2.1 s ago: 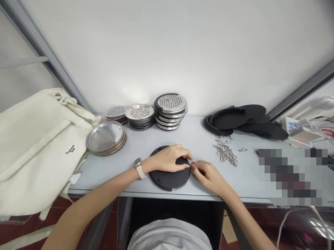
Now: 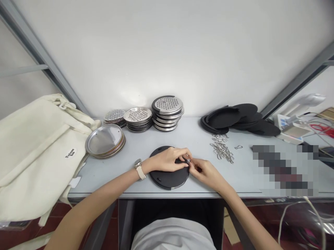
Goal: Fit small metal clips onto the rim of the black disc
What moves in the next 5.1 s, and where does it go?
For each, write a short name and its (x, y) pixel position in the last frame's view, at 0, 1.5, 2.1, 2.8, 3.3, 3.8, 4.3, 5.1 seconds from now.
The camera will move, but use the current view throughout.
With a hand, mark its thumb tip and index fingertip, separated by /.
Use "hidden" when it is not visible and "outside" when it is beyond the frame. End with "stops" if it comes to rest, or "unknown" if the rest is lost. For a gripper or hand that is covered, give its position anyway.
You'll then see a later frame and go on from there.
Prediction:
right hand: (190, 165)/(196, 173) (189, 165)/(195, 173) (190, 164)/(193, 173) (191, 164)/(194, 174) (191, 160)/(194, 170) (190, 163)/(195, 173) (190, 163)/(190, 168) (191, 163)/(191, 168)

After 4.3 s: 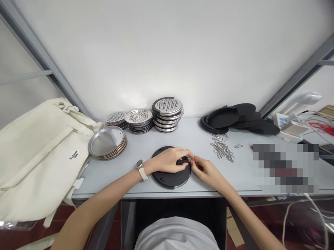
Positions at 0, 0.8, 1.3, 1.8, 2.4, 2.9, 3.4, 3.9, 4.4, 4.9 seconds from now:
right hand: (191, 162)/(190, 168) (191, 163)/(192, 168) (192, 165)/(196, 170) (191, 162)/(192, 168) (190, 162)/(194, 170) (191, 164)/(196, 171) (191, 166)/(197, 171) (191, 166)/(197, 173) (194, 160)/(199, 167) (192, 163)/(193, 169)

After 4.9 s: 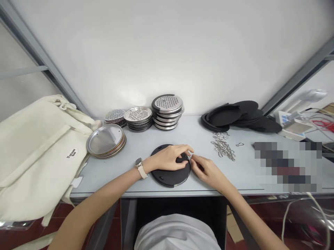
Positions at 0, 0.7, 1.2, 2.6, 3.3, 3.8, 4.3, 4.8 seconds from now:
right hand: (192, 162)/(193, 168) (192, 163)/(198, 170) (192, 163)/(199, 170) (192, 165)/(198, 172) (192, 164)/(200, 171) (191, 161)/(196, 169) (191, 163)/(198, 172) (191, 163)/(198, 171)

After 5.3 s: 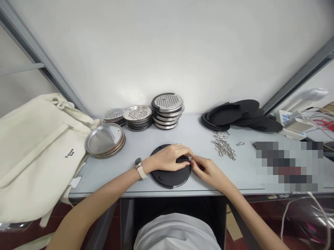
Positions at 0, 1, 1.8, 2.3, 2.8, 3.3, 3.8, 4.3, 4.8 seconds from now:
right hand: (191, 163)/(193, 169) (192, 164)/(196, 171) (192, 161)/(188, 164) (192, 161)/(194, 169) stops

